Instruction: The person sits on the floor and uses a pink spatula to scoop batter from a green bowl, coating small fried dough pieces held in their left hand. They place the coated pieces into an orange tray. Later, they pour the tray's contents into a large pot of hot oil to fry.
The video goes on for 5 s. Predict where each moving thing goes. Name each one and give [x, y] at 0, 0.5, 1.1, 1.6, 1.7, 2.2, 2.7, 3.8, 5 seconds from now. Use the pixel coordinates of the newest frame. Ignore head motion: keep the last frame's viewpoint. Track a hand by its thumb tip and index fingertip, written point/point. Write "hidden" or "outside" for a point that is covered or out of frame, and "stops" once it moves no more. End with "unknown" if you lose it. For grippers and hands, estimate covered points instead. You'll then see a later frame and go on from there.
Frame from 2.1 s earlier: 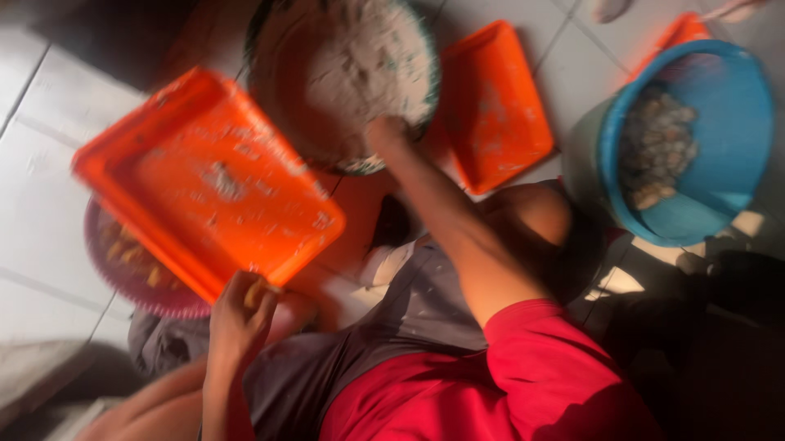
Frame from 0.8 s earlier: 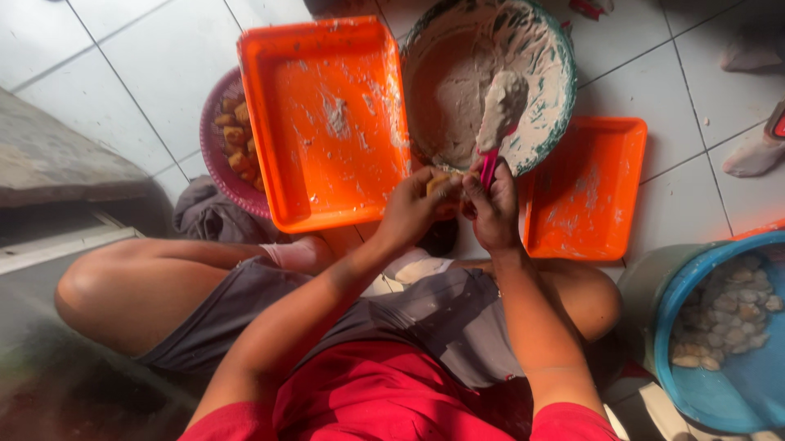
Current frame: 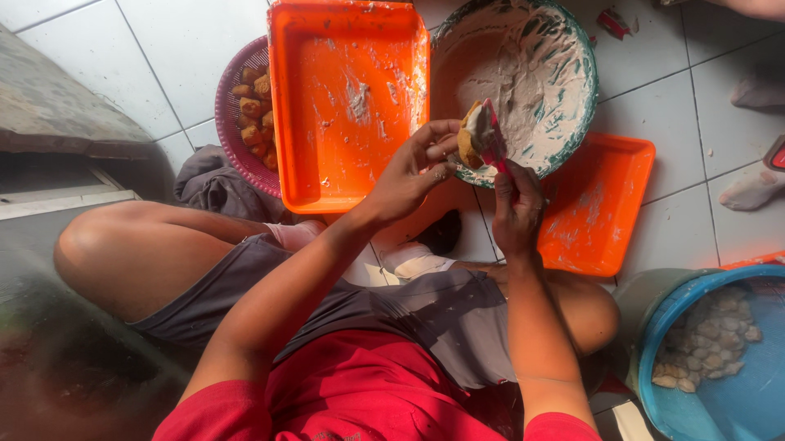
orange plastic tray: [351, 107] [351, 107] [351, 107] [351, 107] [351, 107] [351, 107] [340, 133] [385, 126] [377, 133]
pink spatula: [493, 145] [491, 149] [479, 154] [546, 130] [548, 132] [539, 125] [461, 164] [528, 119] [462, 78]
fried dough piece: [472, 137] [434, 109] [451, 132] [393, 139] [378, 142] [407, 169] [433, 194] stops
left hand: [456, 164]/[461, 125] [449, 126]/[439, 103] [443, 145]/[448, 108] [402, 149]/[391, 120] [390, 152]/[378, 129] [396, 165]/[390, 122] [281, 141]/[260, 129] [340, 143]/[329, 128] [398, 123]/[413, 114]
right hand: [501, 172]/[499, 161] [503, 175]/[510, 165] [489, 186]/[485, 175] [548, 166]/[521, 170] [551, 165]/[525, 169] [541, 155]/[519, 159] [468, 169]/[467, 166] [531, 151]/[523, 146] [423, 124]/[429, 117]

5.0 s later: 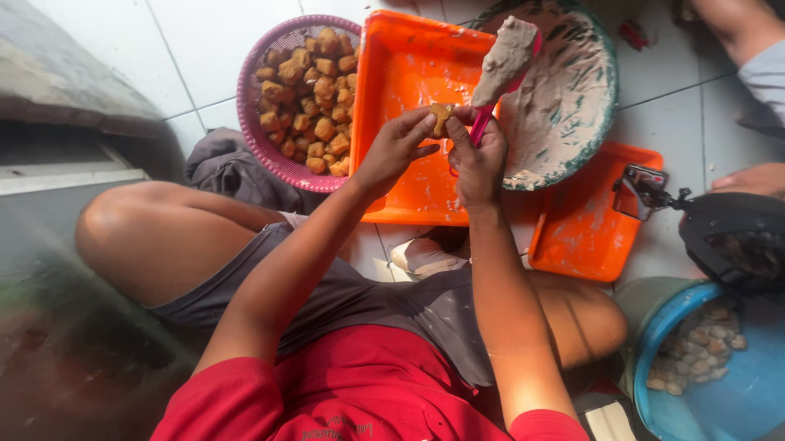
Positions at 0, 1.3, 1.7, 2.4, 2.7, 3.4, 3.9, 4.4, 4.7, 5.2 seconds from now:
pink spatula: [498, 80] [484, 111] [489, 117] [467, 140] [472, 153] [528, 154] [563, 153] [508, 168] [498, 179] [528, 149]
fried dough piece: [440, 119] [458, 115] [476, 106] [448, 103] [462, 117] [429, 174] [443, 172] [464, 170] stops
left hand: [426, 119]/[440, 111] [461, 117]/[457, 82] [463, 135]/[465, 81] [440, 114]/[440, 90] [460, 136]/[454, 108] [432, 184]/[429, 168] [443, 182]/[440, 164] [313, 109]/[303, 91] [313, 144]/[307, 130] [296, 122]/[296, 103]
right hand: [453, 123]/[458, 116] [491, 146]/[469, 151] [494, 151]/[487, 143] [487, 169]/[495, 158] [483, 177]/[465, 174] [531, 181]/[505, 178] [560, 180]/[528, 176] [519, 183]/[517, 176] [509, 188]/[507, 190] [518, 171]/[518, 169]

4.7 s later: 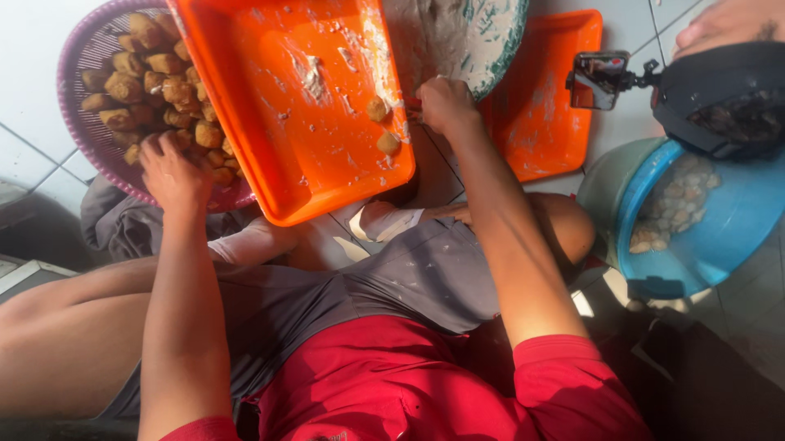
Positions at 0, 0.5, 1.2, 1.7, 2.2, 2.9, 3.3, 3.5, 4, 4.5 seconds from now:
pink spatula: [415, 96] [425, 54] [388, 64] [388, 65] [381, 62] [380, 102] [376, 100] [398, 94] [433, 67] [498, 34]
fried dough piece: hidden hidden [315, 105] [323, 118] [322, 130] [328, 76] [354, 82] [368, 79] [287, 46] [370, 122]
left hand: [194, 152]/[177, 139] [155, 138]/[140, 116] [323, 112]/[342, 89] [335, 120]/[339, 107] [330, 120]/[336, 122] [314, 80]/[314, 84] [350, 134]/[331, 63] [358, 137]/[340, 68] [295, 104]/[263, 73] [362, 139]/[351, 107]
right hand: [430, 101]/[428, 103] [425, 84]/[425, 81] [341, 123]/[355, 100] [357, 109]/[353, 111] [352, 114]/[349, 122] [397, 133]/[362, 148] [393, 134]/[384, 123] [411, 125]/[414, 113] [444, 104]/[443, 104] [479, 85]/[464, 82]

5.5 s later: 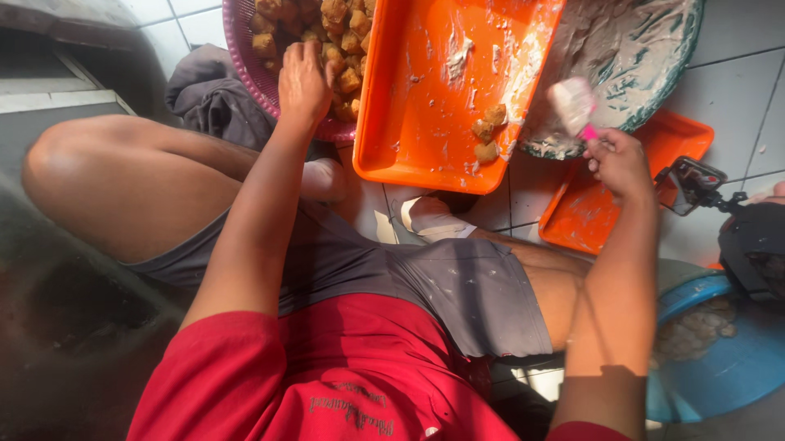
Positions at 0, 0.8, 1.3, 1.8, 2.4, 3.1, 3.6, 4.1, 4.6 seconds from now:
pink spatula: [579, 115] [624, 114] [592, 106] [598, 106] [546, 115] [571, 138] [541, 141] [518, 167] [697, 168]
fried dough piece: hidden [514, 112] [506, 131] [511, 143] [524, 104] [554, 111] [565, 98] [571, 122] [478, 164]
left hand: [329, 68]/[317, 52] [503, 131]/[509, 114] [505, 142]/[503, 119] [502, 135]/[511, 137] [531, 110]/[527, 93] [546, 144]/[553, 100] [540, 102]/[556, 84] [558, 140]/[567, 98] [472, 169]/[481, 155]
right hand: [589, 144]/[583, 140] [530, 140]/[536, 128] [530, 137]/[521, 143] [545, 135]/[523, 149] [540, 159]/[506, 152] [567, 168]/[567, 160] [566, 183]/[562, 175] [534, 178]/[499, 175] [676, 198]/[629, 180]

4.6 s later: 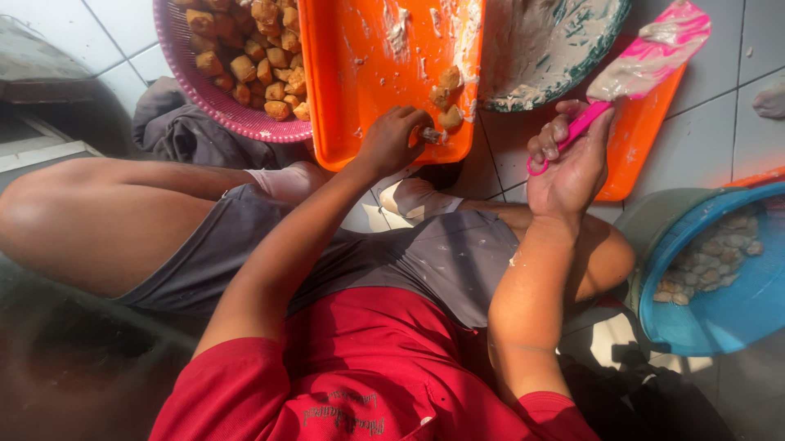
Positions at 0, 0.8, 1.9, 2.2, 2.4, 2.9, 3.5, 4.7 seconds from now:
pink spatula: [628, 76] [510, 85] [485, 88] [525, 40] [519, 12] [488, 22] [453, 68] [449, 110]
fried dough piece: hidden hidden [219, 51] [298, 9] [424, 66] [419, 101] [433, 71] [422, 72]
left hand: [425, 139]/[429, 123] [215, 42]/[212, 50] [217, 46]/[201, 39] [299, 15]/[288, 17] [425, 63]/[412, 64] [424, 95]/[433, 96] [422, 90]/[409, 39] [400, 86]/[415, 58]
right hand: [616, 112]/[568, 107] [524, 90]/[525, 91] [507, 95]/[494, 87] [530, 70]/[524, 68] [494, 72]/[496, 72] [454, 97]/[458, 90] [453, 123]/[436, 116] [471, 150]/[470, 144]

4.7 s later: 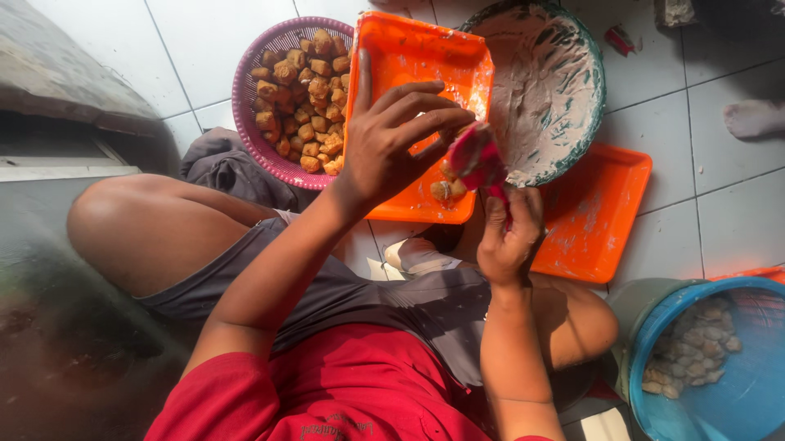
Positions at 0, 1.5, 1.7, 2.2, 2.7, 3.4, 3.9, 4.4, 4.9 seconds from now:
pink spatula: [481, 164] [536, 157] [516, 166] [541, 136] [535, 138] [515, 129] [504, 125] [480, 129] [440, 140]
fried dough piece: [464, 132] [463, 214] stops
fried dough piece: hidden hidden hidden hidden [359, 111] [453, 178] [444, 176] [418, 142] [414, 124]
left hand: [450, 134]/[468, 114] [384, 130]/[381, 116] [288, 100]/[278, 96] [323, 157]/[320, 145] [362, 117]/[355, 114] [444, 174]/[446, 169] [447, 175]/[445, 172] [422, 139]/[415, 140] [411, 142]/[410, 122]
right hand: [495, 197]/[494, 195] [550, 180]/[547, 171] [527, 175]/[523, 170] [555, 160]/[550, 155] [507, 173]/[510, 178] [479, 177]/[480, 176] [468, 175]/[469, 174] [472, 168]/[450, 176] [452, 174]/[446, 162]

